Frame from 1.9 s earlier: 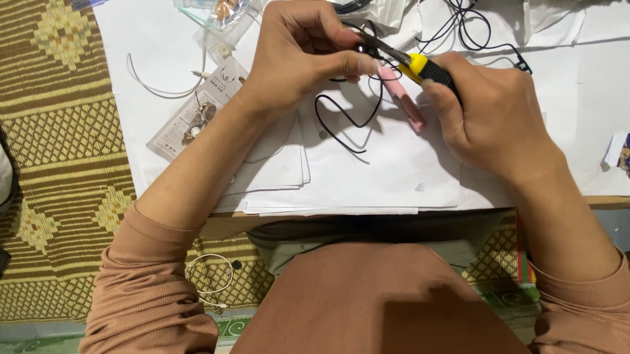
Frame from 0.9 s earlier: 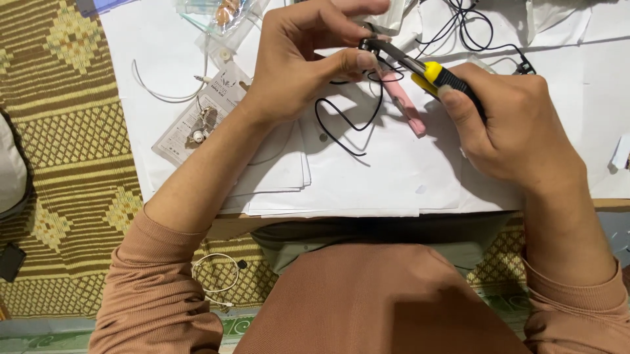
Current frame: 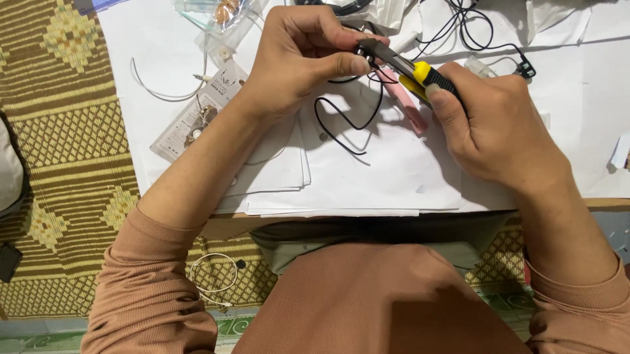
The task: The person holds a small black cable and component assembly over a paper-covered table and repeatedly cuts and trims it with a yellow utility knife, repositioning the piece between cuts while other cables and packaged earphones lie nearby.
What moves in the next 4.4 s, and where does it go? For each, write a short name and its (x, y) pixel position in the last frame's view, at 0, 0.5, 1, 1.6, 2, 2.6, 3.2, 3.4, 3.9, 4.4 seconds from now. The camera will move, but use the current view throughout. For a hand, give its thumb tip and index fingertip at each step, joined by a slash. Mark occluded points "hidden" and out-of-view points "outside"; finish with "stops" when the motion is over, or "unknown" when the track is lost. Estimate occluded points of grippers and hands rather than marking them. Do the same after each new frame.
yellow and black utility knife: (424, 76) (422, 71) (424, 75) (437, 94) (430, 92) (426, 93) (425, 91) (430, 90) (428, 88) (419, 85)
black earbud with cable: (363, 50) (364, 48) (358, 44) (369, 67) (368, 65) (371, 69) (369, 69) (370, 66) (368, 60) (367, 62)
left hand: (364, 68)/(345, 53) (366, 68)/(353, 47) (362, 66)/(358, 5) (366, 94)/(382, 24) (367, 83)/(383, 37) (372, 83)/(380, 53) (361, 78)/(380, 62) (358, 81)/(381, 57) (357, 69)/(374, 48) (365, 72)/(373, 56)
right hand: (437, 89)/(431, 88) (430, 86)/(426, 91) (434, 91)/(431, 87) (433, 107)/(441, 80) (427, 97)/(446, 74) (418, 99)/(441, 73) (420, 97)/(448, 70) (430, 98)/(449, 69) (427, 98)/(455, 72) (418, 95)/(442, 66)

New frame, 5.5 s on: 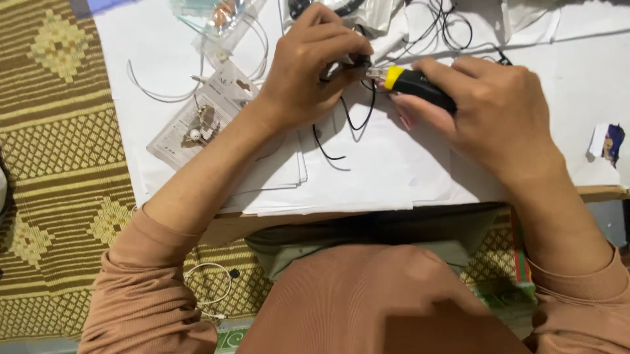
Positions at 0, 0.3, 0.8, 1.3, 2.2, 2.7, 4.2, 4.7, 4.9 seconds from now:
yellow and black utility knife: (406, 82) (423, 80) (423, 81) (413, 77) (458, 17) (423, 9) (410, 19) stops
black earbud with cable: (360, 61) (361, 57) (359, 58) (361, 58) (358, 24) (367, 41) stops
left hand: (361, 70)/(369, 55) (370, 66)/(370, 51) (367, 69)/(366, 54) (366, 66)/(370, 54) (368, 39)/(367, 11) (369, 49)/(366, 39) (366, 58)/(379, 30) (367, 56)/(382, 24) (371, 55)/(379, 27)
right hand: (406, 94)/(423, 61) (422, 90)/(440, 64) (422, 93)/(436, 64) (414, 88)/(426, 56) (465, 28)/(460, 61) (392, 51)/(393, 35) (386, 55)/(383, 51) stops

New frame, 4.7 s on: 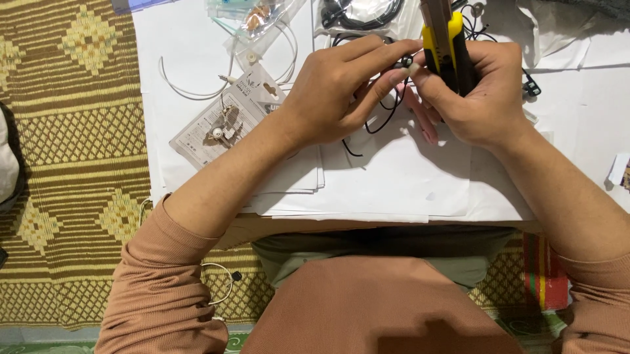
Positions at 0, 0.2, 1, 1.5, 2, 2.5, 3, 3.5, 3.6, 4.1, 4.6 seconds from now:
yellow and black utility knife: (445, 47) (447, 44) (454, 42) (449, 47) (446, 50) (449, 43) (443, 80) (456, 77) (456, 74) (424, 61) (426, 55)
black earbud with cable: (405, 62) (405, 62) (405, 66) (403, 71) (402, 70) (394, 65) (382, 63) (395, 64) (396, 66) (398, 83) (399, 82)
left hand: (401, 74)/(420, 46) (405, 74)/(417, 48) (406, 78)/(408, 58) (404, 85)/(400, 57) (404, 87)/(398, 64) (400, 81)/(405, 52) (386, 75)/(380, 60) (397, 82)/(398, 61) (393, 80)/(401, 61) (397, 93)/(403, 80) (397, 94)/(407, 67)
right hand: (418, 75)/(419, 75) (420, 74)/(418, 71) (419, 73)/(420, 71) (419, 75)/(418, 75) (417, 78)/(416, 76) (421, 74)/(420, 67) (435, 102)/(437, 94) (448, 96)/(455, 101) (447, 95)/(454, 98) (403, 96)/(409, 97) (406, 94)/(410, 95)

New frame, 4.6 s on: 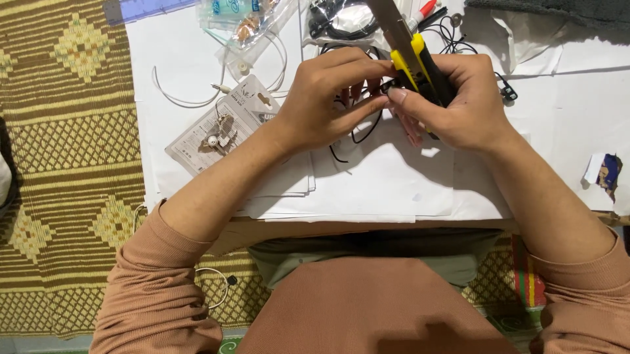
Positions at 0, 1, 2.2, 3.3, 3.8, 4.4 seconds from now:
yellow and black utility knife: (413, 61) (434, 95) (418, 107) (400, 112) (401, 111) (430, 118)
black earbud with cable: (388, 87) (364, 74) (351, 69) (349, 64) (352, 60) (360, 65)
left hand: (387, 99)/(395, 73) (379, 73)/(357, 69) (364, 70)/(341, 66) (364, 64)/(335, 67) (369, 66)/(345, 60) (381, 80)/(365, 57)
right hand: (395, 99)/(399, 99) (432, 121)/(423, 68) (421, 127)/(418, 75) (406, 128)/(407, 75) (410, 127)/(406, 76) (434, 138)/(441, 82)

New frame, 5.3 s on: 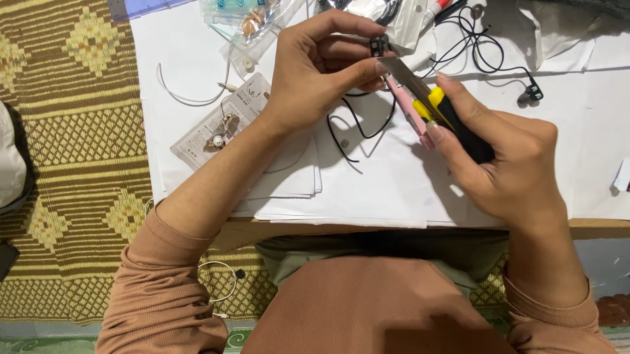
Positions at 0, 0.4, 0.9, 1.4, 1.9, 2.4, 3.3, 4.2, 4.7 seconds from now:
yellow and black utility knife: (435, 109) (443, 102) (437, 104) (434, 104) (433, 104) (435, 104) (429, 100) (423, 93) (419, 90)
left hand: (382, 69)/(380, 30) (385, 68)/(379, 36) (383, 76)/(380, 39) (384, 72)/(377, 52) (382, 74)/(383, 47) (385, 73)/(388, 40) (383, 70)/(378, 49) (386, 72)/(376, 55) (384, 73)/(372, 59)
right hand: (432, 130)/(440, 77) (442, 121)/(453, 70) (436, 124)/(447, 72) (432, 122)/(440, 75) (432, 125)/(439, 75) (435, 124)/(442, 71) (431, 117)/(437, 71) (422, 109)/(432, 62) (420, 109)/(428, 59)

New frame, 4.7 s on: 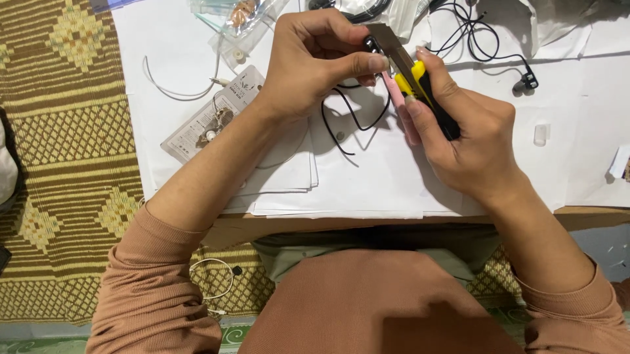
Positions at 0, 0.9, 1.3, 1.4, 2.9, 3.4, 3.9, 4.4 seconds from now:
black earbud with cable: (371, 44) (371, 45) (366, 43) (365, 43) (377, 32) (370, 31) (368, 34) (374, 26)
left hand: (379, 64)/(366, 49) (376, 65)/(364, 49) (373, 59)/(362, 47) (372, 61)/(361, 47) (377, 52)/(376, 28) (370, 48)/(373, 32) (370, 53)/(368, 37) (373, 43)/(375, 31)
right hand: (416, 101)/(423, 48) (413, 97)/(420, 43) (414, 101)/(423, 49) (411, 104)/(422, 50) (428, 104)/(436, 49) (428, 105)/(434, 49) (430, 105)/(430, 50) (428, 101)/(430, 46)

